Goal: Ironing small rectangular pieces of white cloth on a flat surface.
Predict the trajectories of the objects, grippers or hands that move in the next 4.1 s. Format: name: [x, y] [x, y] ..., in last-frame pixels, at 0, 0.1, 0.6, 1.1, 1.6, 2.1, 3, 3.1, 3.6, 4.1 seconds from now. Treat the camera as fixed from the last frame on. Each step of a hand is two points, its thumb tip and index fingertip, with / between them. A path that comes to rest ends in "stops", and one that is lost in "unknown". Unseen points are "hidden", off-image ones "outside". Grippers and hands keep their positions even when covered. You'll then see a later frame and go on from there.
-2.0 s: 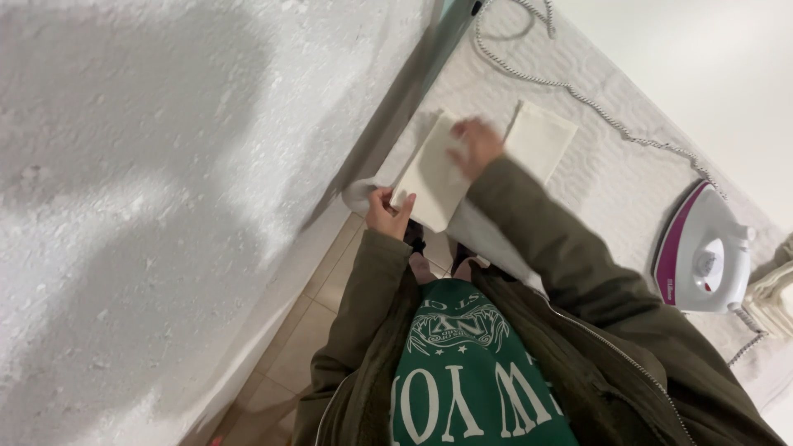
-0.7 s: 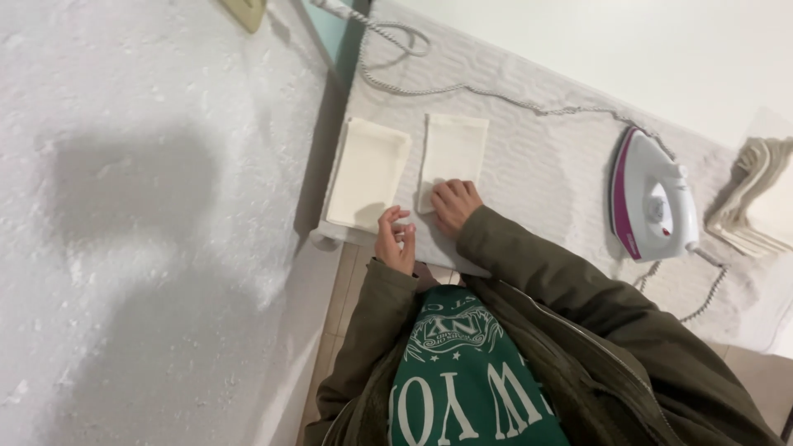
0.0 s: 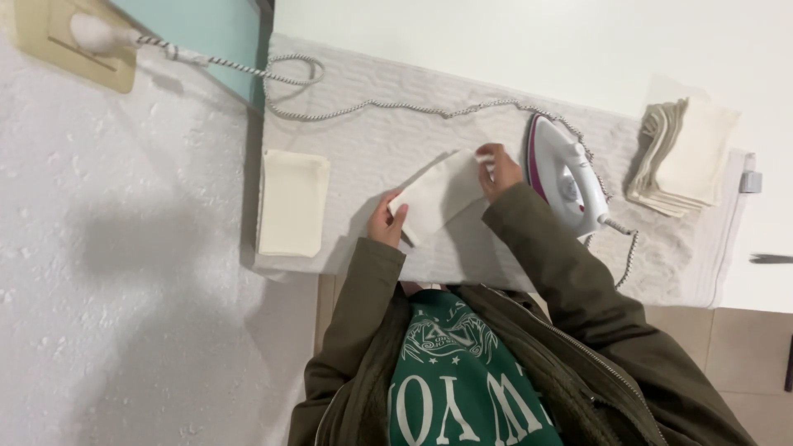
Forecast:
white and magenta iron: [565, 176] [565, 176] [534, 181] [541, 190] [532, 190] [462, 192] [461, 173] [463, 177] [464, 170] [463, 167]
small rectangular white cloth: [437, 197] [437, 188] [420, 189] [413, 183] [420, 181] [427, 182] stops
left hand: [406, 205]/[403, 190] [400, 199]/[397, 186] [378, 199]/[369, 186] [466, 184]/[466, 176] [458, 197]/[459, 195] [411, 206]/[405, 177] [423, 203]/[403, 174] stops
right hand: [482, 166]/[485, 151] [515, 153]/[523, 129] [533, 173]/[545, 177] [541, 192]/[557, 188] [531, 194]/[549, 194] [460, 210]/[477, 201] [457, 170]/[479, 167] [460, 169]/[481, 164] [461, 164]/[483, 158] [463, 164]/[485, 157]

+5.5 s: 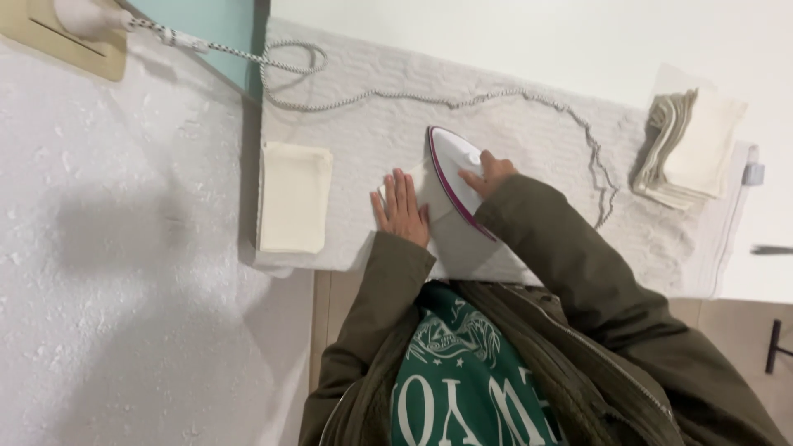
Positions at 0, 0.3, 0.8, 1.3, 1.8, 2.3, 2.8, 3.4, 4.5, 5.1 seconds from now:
white and magenta iron: [460, 177] [453, 183] [448, 182] [448, 180] [469, 174] [488, 170] [548, 158] [583, 169] [564, 172] [451, 180]
small rectangular white cloth: [425, 191] [425, 191] [425, 191] [425, 191] [425, 191] [425, 191] [466, 171] [500, 158] [435, 181] [438, 186]
left hand: [427, 206]/[406, 176] [426, 205]/[404, 177] [416, 207]/[402, 179] [416, 205]/[401, 174] [416, 204]/[402, 175] [418, 206]/[398, 175] [460, 158]/[455, 129] [475, 176]/[471, 157] [400, 199]/[392, 182] [431, 208]/[409, 180]
right hand: [461, 169]/[481, 158] [452, 175]/[472, 162] [447, 181]/[469, 167] [449, 184]/[470, 174] [467, 170]/[490, 161] [489, 164]/[511, 158] [545, 163]/[572, 138] [474, 180]/[481, 164] [564, 169]/[580, 168] [450, 184]/[473, 179]

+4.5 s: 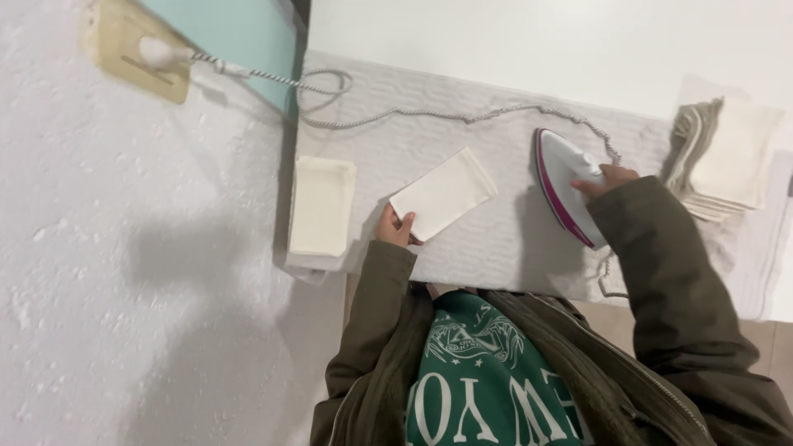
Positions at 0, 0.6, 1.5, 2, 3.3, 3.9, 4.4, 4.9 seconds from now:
white and magenta iron: [571, 185] [459, 194] [460, 179] [465, 181] [472, 176] [466, 174] [475, 178] [470, 179]
left hand: [412, 213]/[404, 198] [440, 221]/[419, 194] [438, 221]/[414, 194] [447, 206]/[425, 177] stops
right hand: [572, 182]/[588, 181] [458, 199]/[481, 193] [462, 182]/[488, 174] [466, 182]/[490, 175] [473, 175]/[499, 170] [467, 176]/[493, 168] [476, 175]/[501, 170] [473, 180]/[497, 172]

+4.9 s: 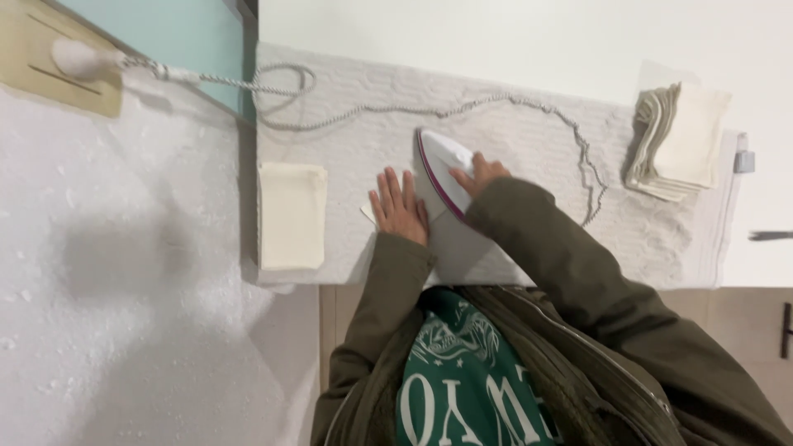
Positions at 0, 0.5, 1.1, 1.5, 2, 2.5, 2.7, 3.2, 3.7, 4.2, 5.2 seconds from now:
white and magenta iron: [447, 172] [431, 170] [423, 183] [421, 194] [413, 206] [408, 208] [404, 204] [411, 196] [425, 182] [436, 172] [461, 168]
left hand: [420, 200]/[405, 171] [399, 215]/[383, 187] [389, 223]/[372, 198] [377, 232]/[370, 210] [379, 235]/[378, 229] [393, 246]/[387, 234] [392, 241]/[387, 230] [386, 237]/[386, 227] [409, 211]/[386, 185] stops
right hand: [450, 172]/[474, 162] [434, 173]/[458, 165] [427, 187]/[449, 171] [423, 197]/[445, 181] [416, 211]/[437, 191] [411, 213]/[433, 198] [409, 211]/[433, 195] [413, 201]/[437, 187] [428, 185]/[453, 177] [439, 173]/[462, 164] [459, 161]/[483, 154]

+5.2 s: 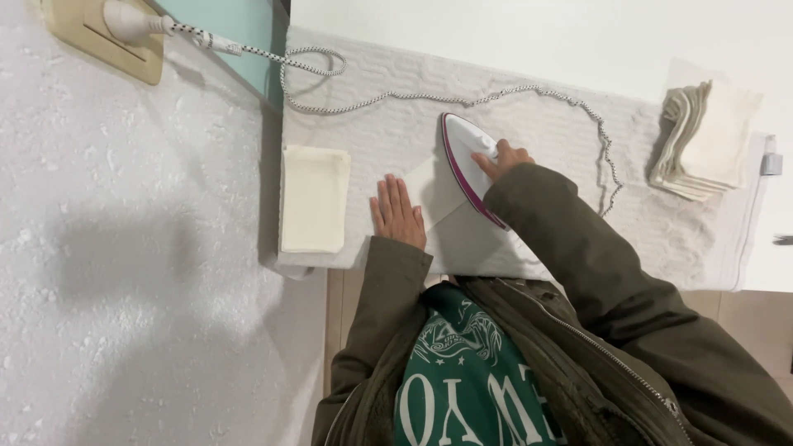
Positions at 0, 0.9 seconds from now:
white and magenta iron: [473, 165] [511, 159]
left hand: [418, 208]/[398, 180] [398, 193]/[382, 186]
right hand: [472, 156]/[497, 151] [514, 155]/[545, 143]

